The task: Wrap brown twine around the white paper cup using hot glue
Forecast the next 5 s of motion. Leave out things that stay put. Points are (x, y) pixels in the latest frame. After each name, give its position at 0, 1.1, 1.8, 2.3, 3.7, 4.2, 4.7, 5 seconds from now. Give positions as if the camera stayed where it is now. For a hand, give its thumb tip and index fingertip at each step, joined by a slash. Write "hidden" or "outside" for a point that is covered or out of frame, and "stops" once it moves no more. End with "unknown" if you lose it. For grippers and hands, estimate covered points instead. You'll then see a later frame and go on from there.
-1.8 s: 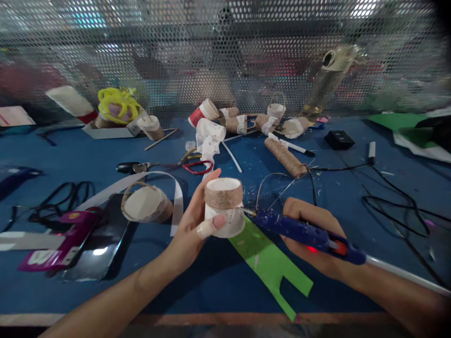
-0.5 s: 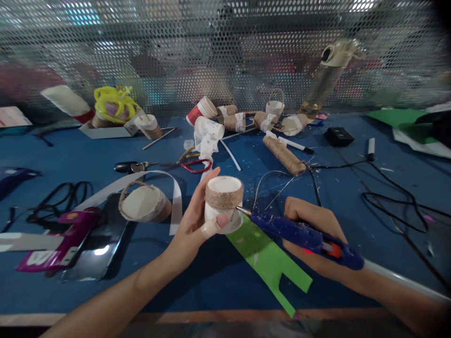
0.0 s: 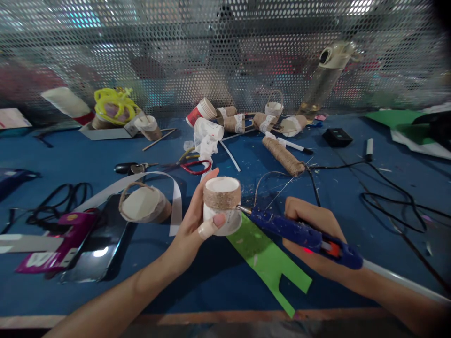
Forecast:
blue hot glue gun: (302, 235) (302, 231) (298, 227) (298, 226) (299, 227) (299, 227) (295, 220) (304, 213)
left hand: (217, 213)/(213, 174) (209, 203)/(216, 175) (209, 202)/(217, 176) (207, 196)/(220, 179) (209, 195)/(219, 178) (207, 195)/(217, 179) (209, 197)/(213, 178) (224, 207)/(221, 180)
right hand: (282, 229)/(306, 235) (283, 230)/(306, 234) (284, 229)/(304, 234) (283, 227)/(304, 233) (283, 229)/(303, 235) (284, 228)/(304, 234) (284, 225)/(301, 230) (274, 220)/(281, 211)

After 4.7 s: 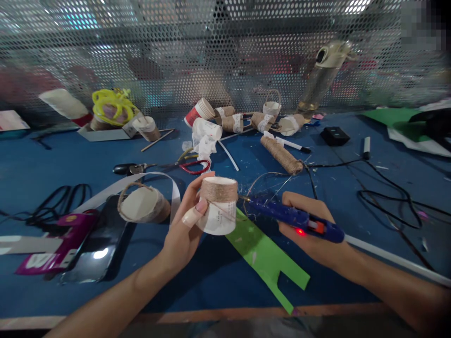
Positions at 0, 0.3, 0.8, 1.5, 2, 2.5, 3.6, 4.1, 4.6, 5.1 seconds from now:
white paper cup wrapped with brown twine: (218, 205) (228, 207) (232, 211) (235, 216) (238, 218) stops
blue hot glue gun: (292, 218) (301, 210) (295, 220) (294, 203) (291, 201) (289, 201) (286, 200) (286, 200) (289, 200) (285, 204)
left hand: (207, 197)/(212, 178) (222, 206)/(219, 180) (234, 215)/(226, 185) (236, 219)/(231, 190) (237, 219)/(232, 191) (239, 222)/(233, 192) (239, 221)/(238, 188) (239, 216)/(237, 185) (231, 212)/(235, 189) (238, 220)/(237, 192)
right hand: (282, 223)/(298, 228) (272, 219)/(279, 209) (263, 227)/(272, 218) (263, 215)/(270, 216) (260, 213)/(268, 213) (263, 214)/(270, 210) (258, 210)/(269, 204) (259, 209)/(272, 198) (261, 210)/(271, 204) (260, 216)/(272, 200)

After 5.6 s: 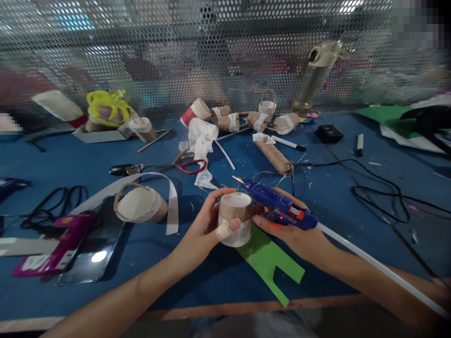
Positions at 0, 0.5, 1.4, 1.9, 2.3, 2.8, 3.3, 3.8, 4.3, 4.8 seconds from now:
white paper cup wrapped with brown twine: (235, 219) (234, 216) (222, 204) (219, 205) (217, 205) (216, 203) (214, 204) stops
blue hot glue gun: (278, 204) (279, 200) (293, 199) (293, 213) (292, 225) (292, 226) stops
left hand: (238, 219)/(234, 194) (237, 219)/(231, 189) (210, 195)/(224, 184) (205, 197)/(220, 178) (205, 199)/(217, 176) (207, 203)/(209, 176) (204, 206)/(205, 175) (206, 204)/(208, 175) (202, 206)/(210, 175) (201, 201)/(212, 177)
right hand: (253, 217)/(265, 201) (252, 213)/(267, 199) (265, 210)/(270, 211) (264, 221)/(279, 222) (269, 229)/(284, 231) (271, 232)/(289, 232) (271, 230)/(292, 232) stops

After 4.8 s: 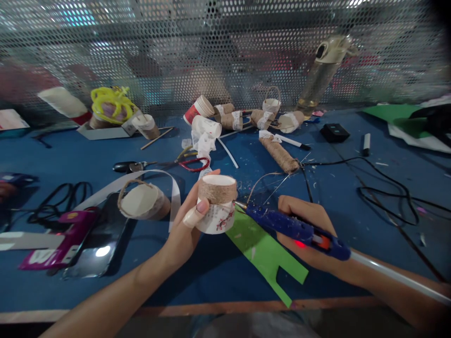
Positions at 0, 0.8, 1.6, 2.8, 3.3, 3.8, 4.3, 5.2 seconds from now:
white paper cup wrapped with brown twine: (216, 204) (217, 203) (218, 204) (221, 202) (219, 202) (216, 201) (229, 205) (235, 210)
blue hot glue gun: (295, 228) (295, 231) (296, 231) (295, 232) (293, 230) (291, 223) (296, 212) (296, 202)
left hand: (205, 199)/(216, 175) (204, 194)/(216, 175) (202, 194)/(216, 176) (210, 197)/(215, 176) (207, 196)/(214, 176) (202, 191)/(215, 175) (220, 202)/(222, 179) (232, 209)/(231, 184)
right hand: (276, 229)/(297, 231) (274, 228)/(301, 231) (276, 231)/(299, 232) (275, 232)/(300, 233) (276, 228)/(298, 231) (276, 224)/(295, 229) (262, 224)/(272, 203) (262, 215)/(271, 219)

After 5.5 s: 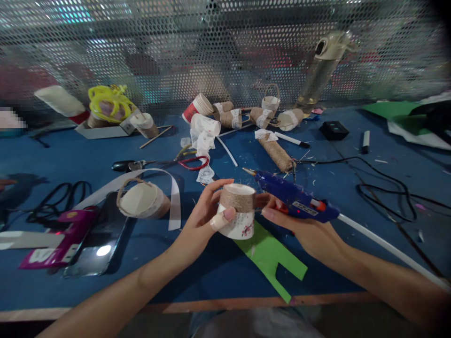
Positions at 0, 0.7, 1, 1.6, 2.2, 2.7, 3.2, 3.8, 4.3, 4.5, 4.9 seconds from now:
white paper cup wrapped with brown twine: (237, 210) (239, 213) (240, 213) (241, 215) (237, 212) (239, 212) (238, 215) (227, 205) (219, 202) stops
blue hot glue gun: (293, 197) (292, 196) (292, 196) (290, 196) (285, 198) (287, 199) (284, 200) (290, 214) (292, 220) (292, 227) (291, 229)
left hand: (232, 209)/(231, 184) (232, 211)/(233, 186) (233, 212)/(234, 187) (234, 215)/(236, 188) (239, 210)/(238, 185) (239, 215)/(239, 187) (238, 213)/(240, 188) (216, 187)/(230, 181) (207, 191)/(222, 182) (207, 191)/(222, 178) (214, 196)/(216, 178)
right hand: (262, 210)/(271, 216) (262, 211)/(264, 212) (261, 211)/(263, 213) (260, 212)/(264, 211) (257, 212)/(267, 208) (260, 212)/(269, 209) (255, 215)/(270, 199) (260, 220)/(274, 222) (266, 222)/(284, 227) (269, 231)/(287, 233) (271, 228)/(294, 230)

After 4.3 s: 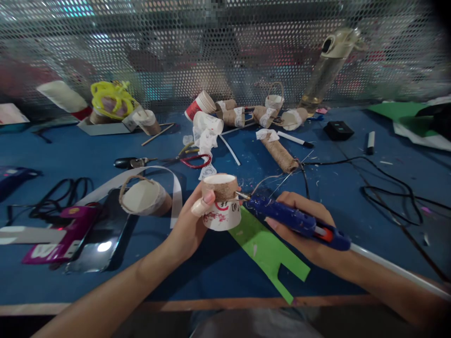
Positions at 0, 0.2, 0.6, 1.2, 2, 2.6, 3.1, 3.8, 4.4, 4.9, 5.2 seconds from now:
blue hot glue gun: (296, 221) (295, 227) (294, 229) (294, 230) (293, 229) (293, 233) (293, 226) (293, 224) (291, 202) (297, 206) (309, 208)
left hand: (210, 190)/(225, 180) (210, 190)/(225, 177) (217, 195)/(218, 177) (214, 194)/(219, 177) (209, 190)/(217, 175) (210, 190)/(222, 175) (201, 184)/(216, 173) (204, 182)/(220, 176) (212, 188)/(228, 181) (219, 189)/(223, 180) (224, 190)/(221, 178)
right hand: (269, 222)/(287, 227) (272, 231)/(291, 233) (274, 228)/(297, 231) (278, 228)/(299, 229) (279, 225)/(301, 229) (280, 231)/(298, 231) (279, 223)/(302, 228) (280, 224)/(301, 229) (263, 214)/(268, 189) (261, 217)/(271, 212) (267, 217)/(276, 213)

